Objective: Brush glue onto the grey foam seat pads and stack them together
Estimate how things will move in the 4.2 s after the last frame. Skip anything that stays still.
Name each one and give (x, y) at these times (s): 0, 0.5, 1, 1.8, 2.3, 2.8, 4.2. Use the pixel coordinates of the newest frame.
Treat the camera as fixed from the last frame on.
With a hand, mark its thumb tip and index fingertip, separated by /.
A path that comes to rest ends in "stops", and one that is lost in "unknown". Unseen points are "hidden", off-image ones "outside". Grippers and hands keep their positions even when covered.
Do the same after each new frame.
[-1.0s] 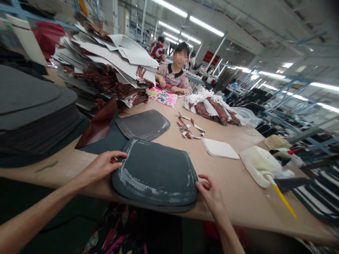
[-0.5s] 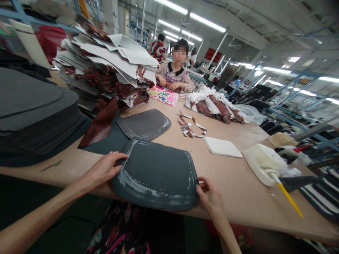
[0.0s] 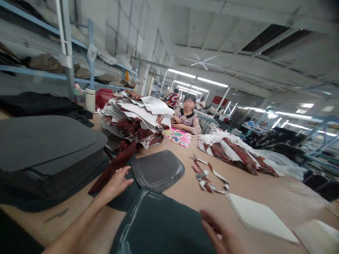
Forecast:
grey foam seat pad: (157, 170) (158, 168) (168, 156) (201, 213) (185, 230) (176, 243) outside
left hand: (132, 179)/(131, 169) (143, 170)/(138, 169) (160, 155)/(159, 161) (158, 202)/(158, 189) (147, 215)/(144, 195) unknown
right hand: (204, 224)/(199, 216) (179, 188)/(174, 177) (172, 167)/(167, 164) outside/(261, 246) outside/(236, 248) outside outside

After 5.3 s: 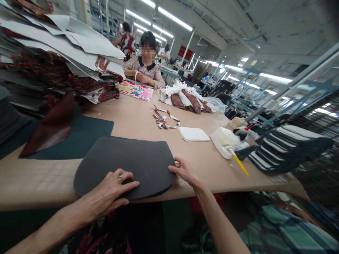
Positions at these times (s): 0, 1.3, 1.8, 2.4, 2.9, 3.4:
grey foam seat pad: (127, 166) (135, 170) (137, 173) (139, 172) (136, 172) (133, 169)
left hand: (124, 196)/(140, 185) (81, 171)/(83, 160) (79, 176)/(74, 180) (77, 180)/(73, 178) (75, 181)/(78, 170) (117, 189)/(125, 171)
right hand: (168, 168)/(168, 163) (146, 181)/(145, 178) stops

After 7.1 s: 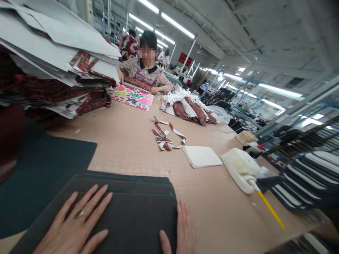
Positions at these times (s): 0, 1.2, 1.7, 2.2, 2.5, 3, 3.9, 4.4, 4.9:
grey foam seat pad: (117, 226) (115, 235) (113, 243) (113, 238) (109, 241) (143, 214) (148, 207) (145, 197) (145, 198)
left hand: (102, 219)/(114, 194) (137, 206)/(134, 207) (147, 230)/(117, 241) (136, 198)/(123, 221) (117, 224)/(100, 235) (51, 204)/(72, 211) (79, 221)/(79, 219) outside outside
right hand: (164, 228)/(182, 207) (170, 224)/(185, 197) (167, 249)/(159, 241) outside/(153, 234) (170, 240)/(158, 222) (192, 211)/(184, 199) (185, 205)/(181, 195) (179, 199)/(177, 191) (181, 207)/(179, 199)

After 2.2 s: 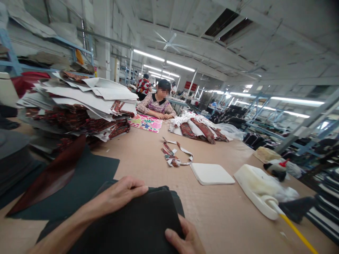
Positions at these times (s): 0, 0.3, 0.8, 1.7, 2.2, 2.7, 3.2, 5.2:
grey foam seat pad: (132, 227) (128, 230) (152, 217) (155, 214) (153, 209) (153, 212) (145, 215) (133, 202)
left hand: (148, 187)/(140, 204) (137, 200)/(127, 210) (105, 186)/(111, 196) (116, 201)/(113, 205) (82, 212)/(80, 219) outside (85, 249)/(87, 225) unknown
right hand: (168, 231)/(160, 223) (172, 225)/(165, 218) (193, 212)/(189, 207) (187, 208)/(186, 203) (184, 205)/(184, 201) (186, 214)/(186, 209) (183, 206)/(181, 199) (138, 212)/(135, 207)

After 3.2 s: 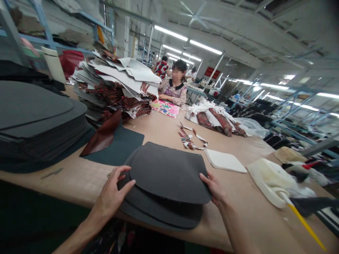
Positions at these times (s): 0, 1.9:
grey foam seat pad: (169, 172) (162, 161)
right hand: (199, 173)/(196, 170) (167, 167)/(164, 165)

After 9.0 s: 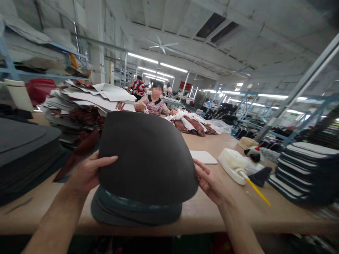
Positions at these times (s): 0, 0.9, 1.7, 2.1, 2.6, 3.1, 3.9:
dark green pad with glued edges: (137, 205) (137, 205) (137, 205) (141, 181) (133, 193) hidden hidden
grey foam seat pad: (147, 158) (143, 176) (151, 163) (170, 151) (147, 159) (143, 174) (144, 177)
right hand: (197, 167)/(192, 159) (173, 184)/(173, 184) (177, 172)/(178, 171) (187, 171)/(189, 171) (178, 172)/(178, 168) (173, 178)/(173, 177) (171, 182)/(172, 183)

